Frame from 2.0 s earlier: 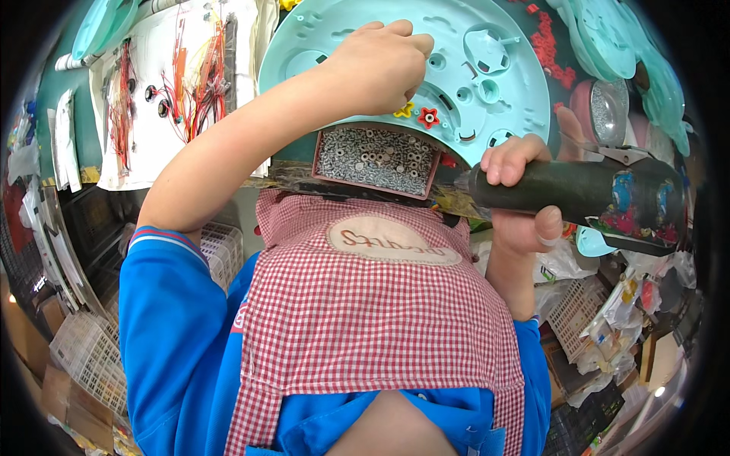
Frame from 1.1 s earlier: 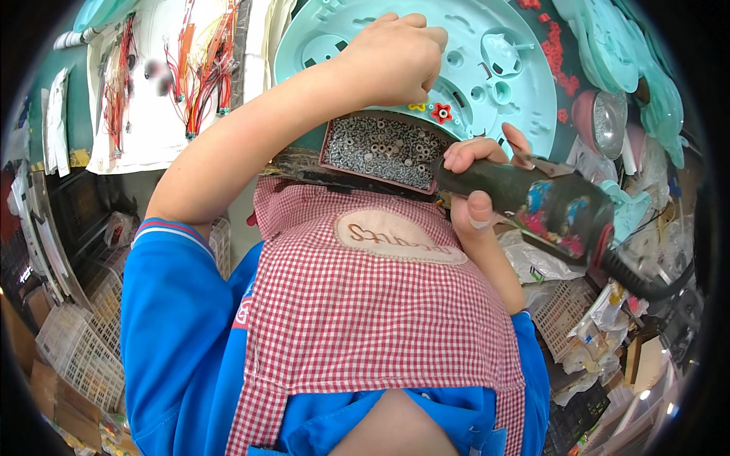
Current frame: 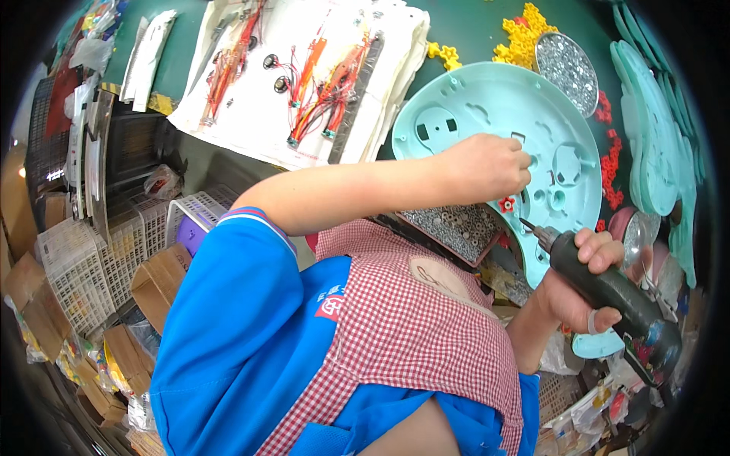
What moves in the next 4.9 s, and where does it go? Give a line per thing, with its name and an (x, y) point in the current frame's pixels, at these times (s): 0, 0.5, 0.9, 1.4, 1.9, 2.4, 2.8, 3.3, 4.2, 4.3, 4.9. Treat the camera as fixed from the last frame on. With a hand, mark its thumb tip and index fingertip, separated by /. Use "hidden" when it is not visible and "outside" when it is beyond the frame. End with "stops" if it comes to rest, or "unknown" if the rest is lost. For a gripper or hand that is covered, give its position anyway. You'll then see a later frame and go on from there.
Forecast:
black electric screwdriver: (610, 294) (605, 295) (602, 299) (600, 299) (608, 292) (611, 299) (613, 306) (614, 308) (614, 309) (612, 309) (617, 302)
wire harness with orange circuit board and speaker: (334, 91) (334, 91) (334, 91) (334, 91) (332, 86) (419, 52) (455, 137) (447, 110) (443, 99) (450, 101) (458, 133)
left hand: (510, 188)/(510, 180) (496, 222)/(495, 212) (485, 222)/(486, 214) (484, 232)/(487, 215) (338, 61)/(332, 59) unknown
right hand: (610, 343)/(649, 245) (605, 353)/(645, 239) (599, 367)/(645, 246) (594, 372)/(642, 245) (603, 344)/(641, 235) (604, 345)/(640, 241) (609, 345)/(641, 247) (605, 350)/(641, 253) (604, 344)/(643, 254) (605, 345)/(643, 254) (609, 355)/(652, 254)

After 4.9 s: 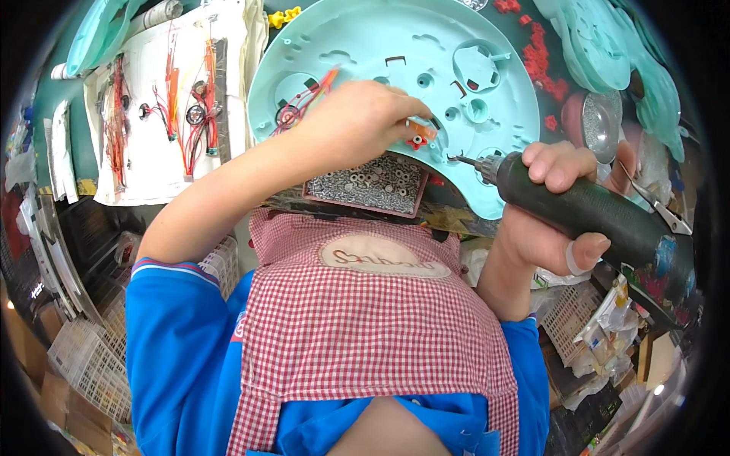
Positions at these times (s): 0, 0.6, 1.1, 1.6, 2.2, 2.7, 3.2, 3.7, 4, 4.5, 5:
black electric screwdriver: (593, 214) (567, 200) (553, 137) (553, 117) (568, 174) (524, 163) (517, 216) (550, 222) (546, 224) (489, 127) (574, 99)
wire harness with orange circuit board and speaker: (319, 91) (326, 91) (325, 91) (334, 69) (323, 83) (336, 78) (325, 99) stops
left hand: (409, 131)/(422, 114) (410, 135)/(415, 130) (405, 130)/(408, 123) (399, 118)/(403, 109) (410, 143)/(412, 125) (388, 121)/(388, 121) (382, 174)/(383, 160) (379, 195)/(376, 190) (391, 191)/(396, 171) (369, 147)/(371, 118) (285, 124)/(286, 114)
right hand: (600, 291)/(623, 136) (538, 230)/(559, 102) (537, 151)/(548, 56) (555, 146)/(546, 37) (588, 271)/(592, 78) (506, 219)/(510, 58) (511, 286)/(512, 128) (567, 322)/(582, 122) (562, 337)/(582, 114) (450, 185)/(463, 30) (634, 161)/(592, 21)

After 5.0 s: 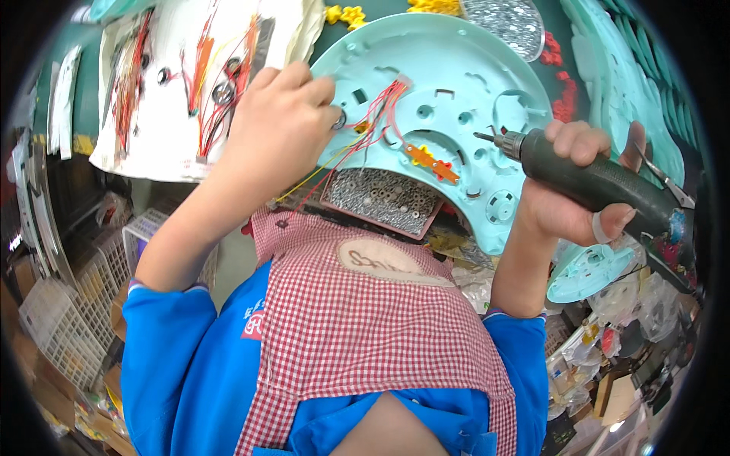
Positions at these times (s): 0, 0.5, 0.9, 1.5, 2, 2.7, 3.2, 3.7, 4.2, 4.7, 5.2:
black electric screwdriver: (599, 185) (634, 91) (620, 231) (611, 247) (614, 255) (616, 255) (613, 243) (604, 259) (610, 254) (605, 255) (606, 249)
wire harness with orange circuit board and speaker: (382, 114) (421, 148) (444, 172) (419, 165) (437, 177) (437, 177) (437, 177) (437, 177) hidden hidden hidden
left hand: (324, 126)/(327, 116) (485, 164)/(497, 157) (490, 159)/(500, 153) (485, 164)/(501, 155) (488, 165)/(490, 153) (487, 165)/(491, 152) (495, 55)/(495, 43) (508, 24)/(509, 18) (481, 179)/(495, 165) (478, 176)/(493, 161) (464, 151)/(483, 136)
right hand: (631, 249)/(637, 125) (630, 73)/(635, 52) (631, 285)/(657, 207) (608, 307)/(644, 216) (598, 326)/(648, 218) (604, 330)/(656, 228) (616, 306)/(650, 213) (590, 291)/(625, 202) (602, 317)/(642, 203) (599, 331)/(646, 213) (590, 310)/(634, 186)

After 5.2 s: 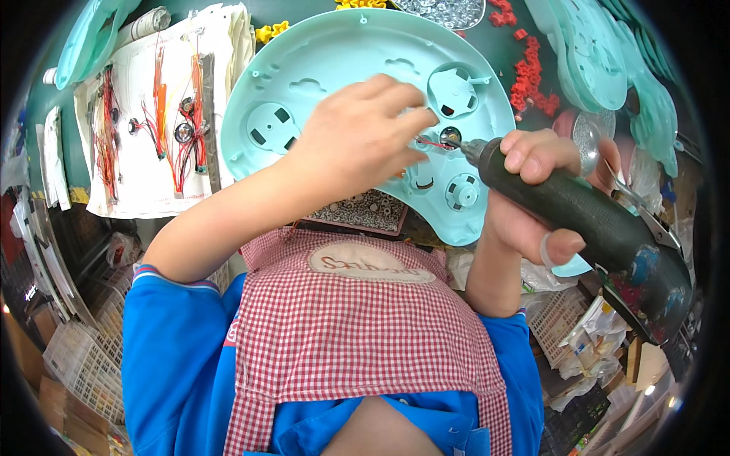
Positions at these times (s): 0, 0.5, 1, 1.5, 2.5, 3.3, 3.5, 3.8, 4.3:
black electric screwdriver: (582, 214) (583, 181) (603, 192) stops
wire harness with orange circuit board and speaker: hidden (360, 136) (367, 131) (407, 105) (389, 131) (387, 138) (388, 138) (407, 149) (385, 147)
left hand: (414, 137)/(427, 117) (339, 143)/(330, 125) (333, 171)/(334, 147) (409, 117)/(408, 135) (356, 138)/(345, 112) (365, 179)/(358, 110) (365, 178)/(358, 111) (382, 188)/(385, 119) (365, 178)/(351, 121)
right hand: (575, 291)/(608, 130) (612, 254)/(612, 129) (524, 214)/(563, 212) (417, 101)/(420, 76) (382, 122)/(373, 107) (420, 118)/(400, 100) (416, 117)/(393, 99) (442, 142)/(435, 129) (440, 153)/(431, 142)

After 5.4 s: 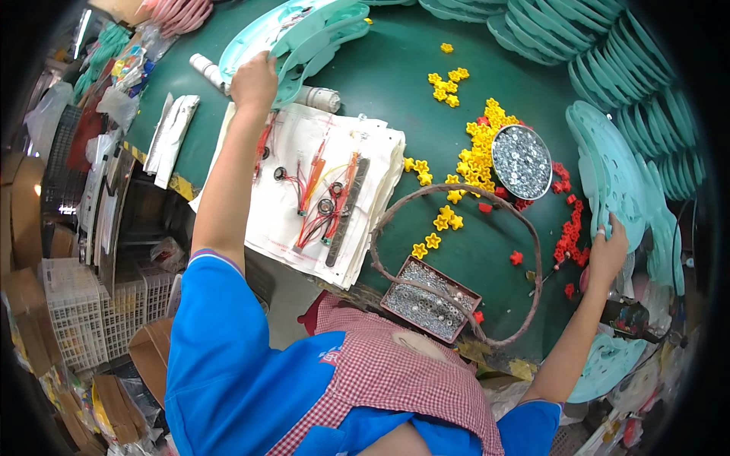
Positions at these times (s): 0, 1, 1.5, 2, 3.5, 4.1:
teal plastic toy shell: (285, 32) (316, 44) (316, 44) (316, 44) hidden hidden
teal plastic toy shell: (605, 171) (464, 244) (477, 242) (471, 244) (468, 238) (468, 238)
red plastic star: hidden hidden hidden (566, 242) (468, 282) (467, 282)
left hand: (276, 54)/(267, 47) (445, 259)/(459, 259) (438, 278)/(445, 276) (444, 273)/(450, 272) (452, 268)/(452, 264) (454, 266)/(455, 259)
right hand: (603, 226)/(611, 212) (479, 341)/(487, 326) (562, 265)/(563, 255) (560, 249)/(563, 237) (456, 325)/(453, 314) (478, 282)/(480, 278)

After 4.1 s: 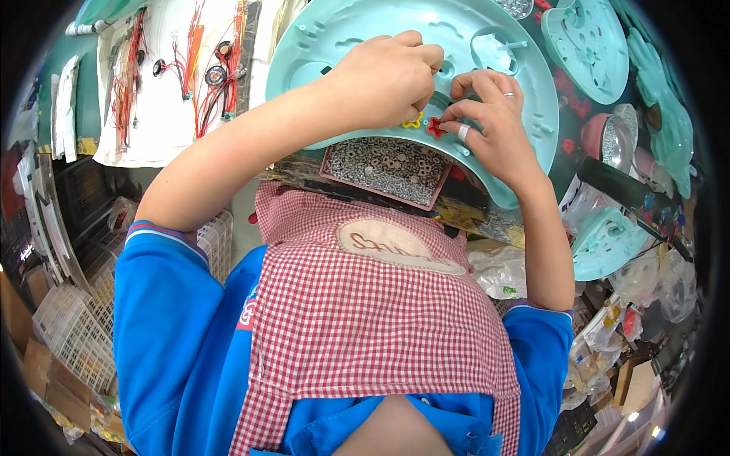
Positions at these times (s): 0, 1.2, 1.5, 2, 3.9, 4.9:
black electric screwdriver: (618, 186) (633, 173) (624, 222) (623, 255) (619, 245) (506, 200)
wire harness with orange circuit board and speaker: (211, 93) (205, 91) (151, 79) (158, 8) hidden (239, 60)
left hand: (413, 107)/(411, 98) (202, 45)/(196, 48) (122, 46)/(123, 38) unknown
right hand: (452, 126)/(453, 120) (618, 164)/(634, 169) (617, 220)/(609, 189) (618, 282)/(638, 205) (617, 285)/(630, 172) (455, 209)/(468, 120)

